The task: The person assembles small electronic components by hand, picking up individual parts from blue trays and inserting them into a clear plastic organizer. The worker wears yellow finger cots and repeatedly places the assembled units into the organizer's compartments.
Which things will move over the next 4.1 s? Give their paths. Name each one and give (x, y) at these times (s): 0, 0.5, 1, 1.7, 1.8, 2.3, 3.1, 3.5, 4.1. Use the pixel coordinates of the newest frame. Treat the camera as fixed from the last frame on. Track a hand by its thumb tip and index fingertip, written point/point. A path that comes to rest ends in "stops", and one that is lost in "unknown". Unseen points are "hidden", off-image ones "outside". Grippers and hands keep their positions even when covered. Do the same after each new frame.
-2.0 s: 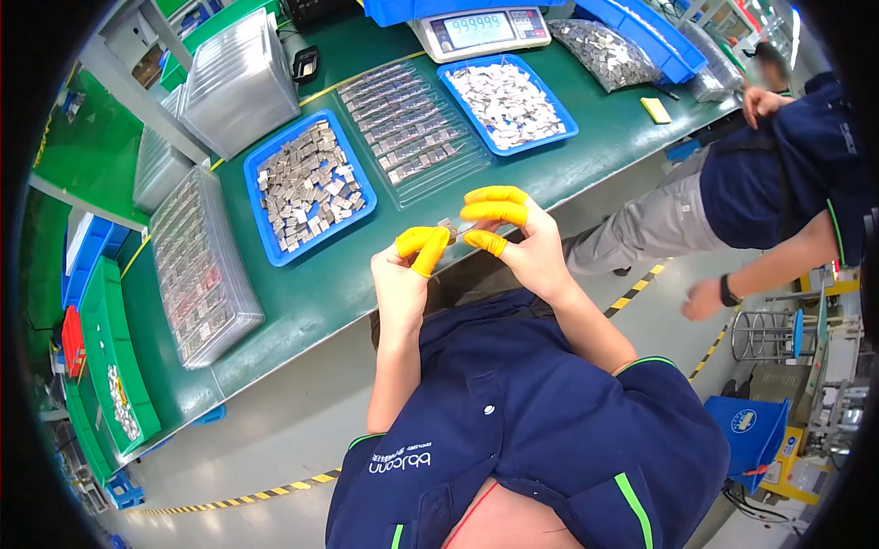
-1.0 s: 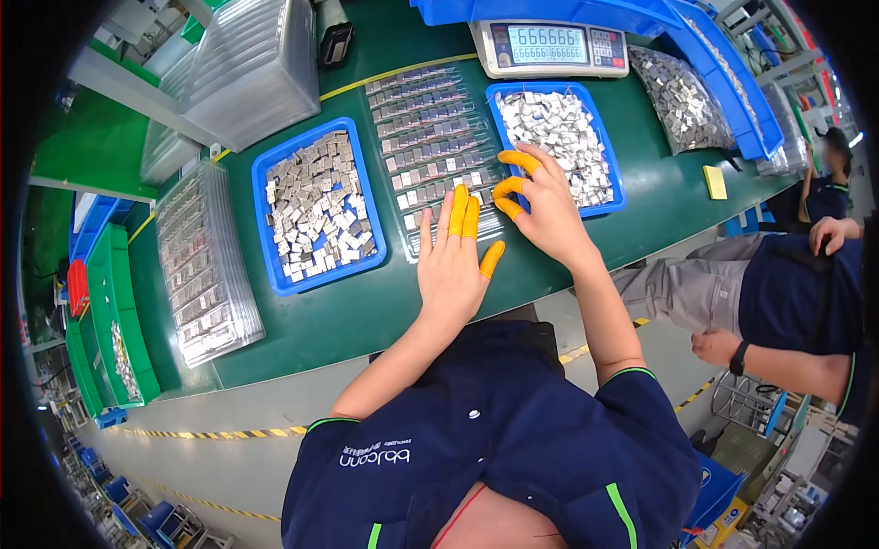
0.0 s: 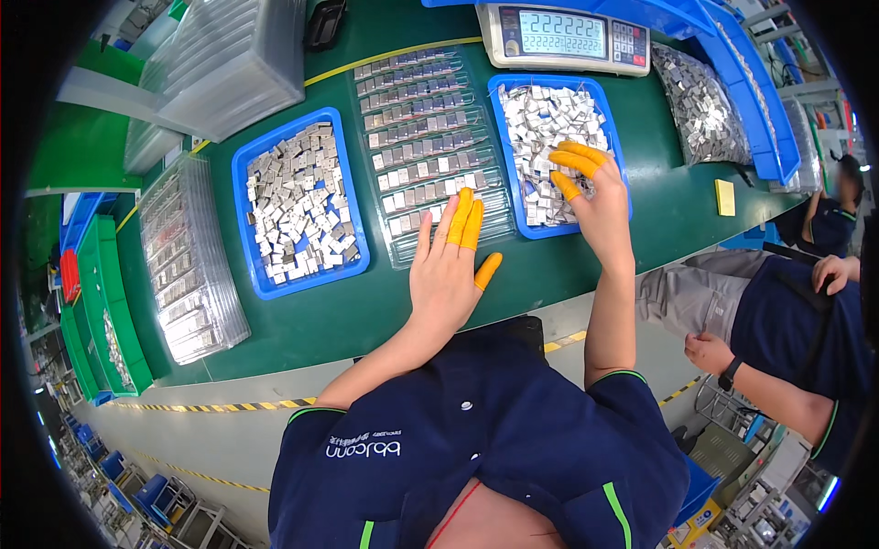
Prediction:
small metal connector shell: hidden hidden hidden (332, 222) (339, 225) (454, 226) (436, 219) (434, 229) (446, 273)
small white connector insert: hidden hidden (594, 164) (605, 159) (596, 171) (457, 219) (447, 215) (441, 233) (451, 276)
left hand: (495, 256)/(479, 204) (492, 256)/(479, 204) (398, 239)/(377, 210) (329, 232)/(315, 222) (341, 233)/(335, 220) (448, 244)/(455, 227) (423, 233)/(425, 211) (424, 245)/(425, 221) (436, 280)/(437, 256)
right hand: (561, 178)/(560, 158) (537, 188)/(535, 168) (584, 164)/(602, 142) (606, 174)/(614, 160) (599, 182)/(603, 167) (465, 233)/(465, 208) (464, 222)/(459, 204) (451, 247)/(447, 228) (447, 291)/(439, 264)

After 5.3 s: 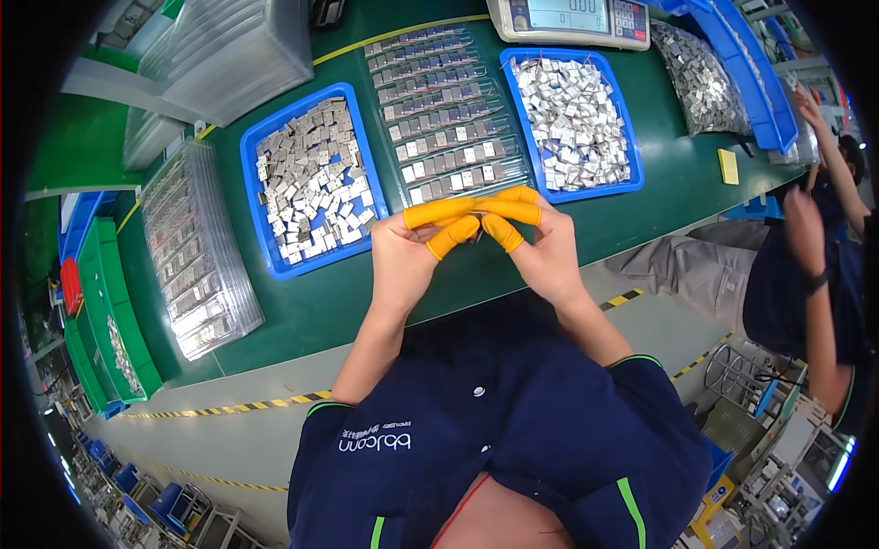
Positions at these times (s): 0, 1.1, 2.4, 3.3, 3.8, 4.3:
small metal connector shell: (478, 220) (493, 200) (516, 184) (523, 163) (514, 175) (504, 172)
left hand: (470, 225)/(462, 195) (477, 210)/(476, 203) (493, 196)/(483, 183) (512, 222)/(494, 174) unknown
right hand: (490, 224)/(486, 207) (496, 219)/(490, 200) (514, 196)/(518, 180) (537, 180)/(528, 168) (523, 187)/(521, 175) (529, 193)/(527, 167)

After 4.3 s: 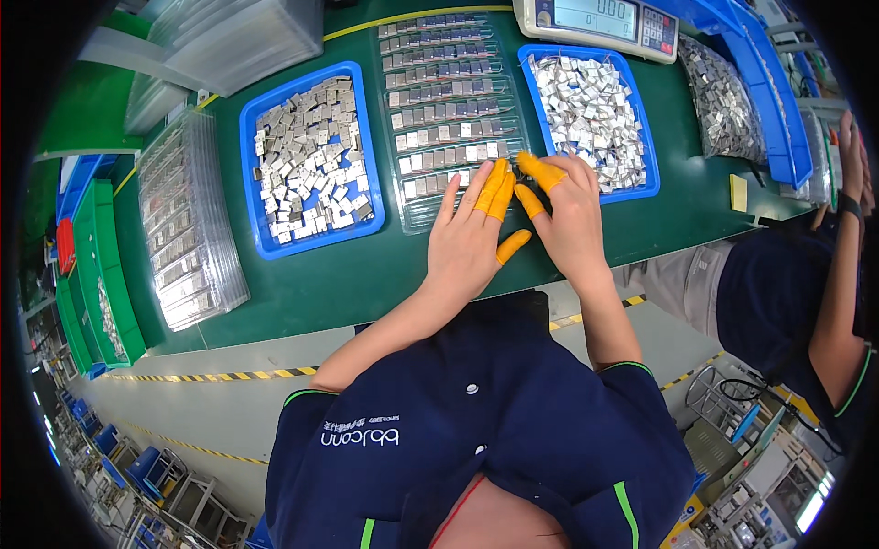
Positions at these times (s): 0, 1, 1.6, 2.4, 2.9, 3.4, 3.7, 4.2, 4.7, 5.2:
small metal connector shell: hidden hidden hidden (428, 202) (430, 189) (429, 185) (424, 184) (431, 192) (427, 214) (429, 238)
small white connector insert: hidden hidden (612, 131) (507, 169) (433, 188) (430, 181) (445, 181) (441, 187) (436, 212) (436, 236)
left hand: (520, 232)/(506, 183) (372, 198)/(356, 180) (342, 171)/(318, 171) (413, 208)/(409, 190) (420, 202)/(425, 176) (425, 201)/(422, 168) (421, 203)/(412, 173) (424, 209)/(420, 188) (413, 230)/(412, 210) (416, 251)/(417, 232)
right hand: (533, 195)/(533, 169) (588, 140)/(591, 114) (612, 143)/(619, 130) (513, 186)/(520, 163) (439, 203)/(442, 183) (446, 204)/(445, 182) (458, 193)/(460, 167) (453, 198)/(456, 174) (450, 224)/(449, 202) (447, 246)/(446, 225)

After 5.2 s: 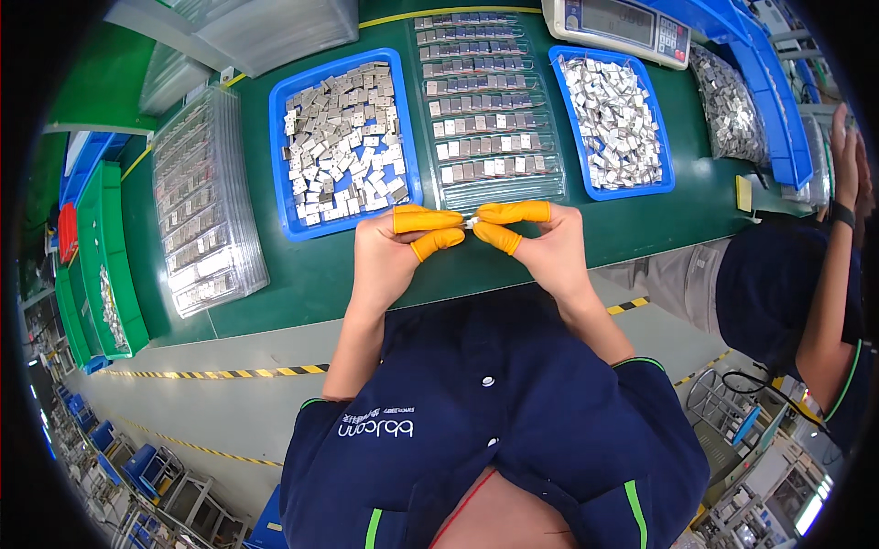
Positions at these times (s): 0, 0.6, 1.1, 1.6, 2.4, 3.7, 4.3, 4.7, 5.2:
small metal connector shell: (466, 222) (467, 262) (462, 273) (450, 197) stops
small white connector insert: (472, 221) (473, 261) hidden hidden hidden hidden hidden hidden hidden
small metal connector shell: hidden hidden hidden hidden hidden (445, 170) (477, 184) (479, 192) (482, 224)
small white connector insert: hidden hidden hidden hidden hidden (590, 133) (489, 177) (484, 191) (481, 224)
left hand: (451, 236)/(453, 217) (455, 260)/(462, 247) (451, 273)/(453, 261) (386, 216)/(378, 198) (387, 149)/(373, 135) (431, 180)/(432, 160) (462, 197)/(460, 175) (461, 203)/(459, 184) (465, 227)/(470, 211)
right hand: (484, 231)/(483, 211) (475, 269)/(468, 254) (468, 276)/(463, 263) (470, 207)/(470, 193) (625, 146)/(629, 129) (611, 152)/(606, 131) (501, 189)/(500, 166) (497, 200)/(498, 178) (480, 228)/(475, 216)

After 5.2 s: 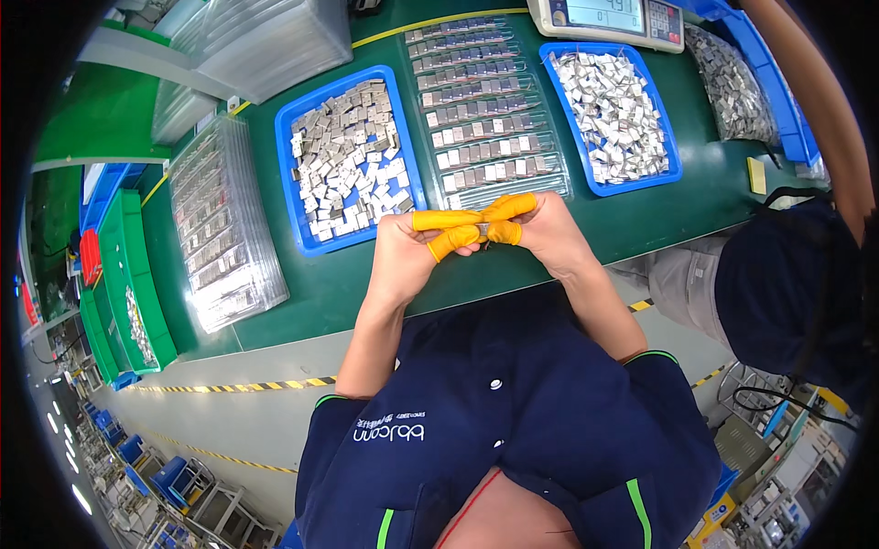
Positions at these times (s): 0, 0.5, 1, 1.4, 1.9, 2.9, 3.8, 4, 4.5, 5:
small metal connector shell: (482, 229) (469, 208) (478, 191) (462, 203) stops
left hand: (469, 234)/(474, 218) (441, 219)/(444, 219) (437, 216)/(442, 222) (448, 218)/(450, 221) (387, 220)/(384, 216) (376, 163)/(363, 152) (364, 152)/(353, 142) (367, 151)/(357, 139) (372, 150)/(363, 136) (373, 151)/(368, 133)
right hand: (484, 233)/(479, 222) (485, 211)/(484, 186) (488, 208)/(482, 189) (482, 210)/(480, 197) (491, 206)/(489, 192) (601, 141)/(615, 124) (535, 403)/(518, 390) (529, 410)/(518, 398) (513, 416)/(509, 408) (451, 257)/(434, 243)

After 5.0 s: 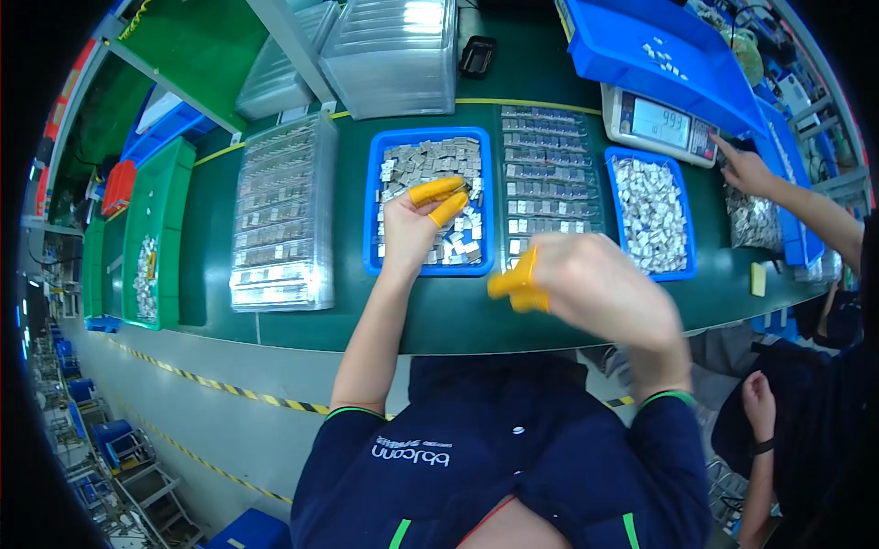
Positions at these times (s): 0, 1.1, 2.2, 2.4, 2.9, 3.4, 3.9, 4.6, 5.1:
small metal connector shell: (467, 188) (517, 256) (490, 202) (496, 190) (501, 196) (514, 223) (530, 293) (532, 290) (536, 274)
left hand: (460, 199)/(456, 183) (501, 259)/(508, 243) (484, 210)/(492, 193) (483, 199)/(490, 184) (486, 204)/(492, 189) (509, 238)/(507, 219) (525, 305)/(520, 285) (517, 292)/(519, 298) (513, 284)/(517, 293)
right hand: (530, 299)/(519, 285) (521, 265)/(516, 240) unknown

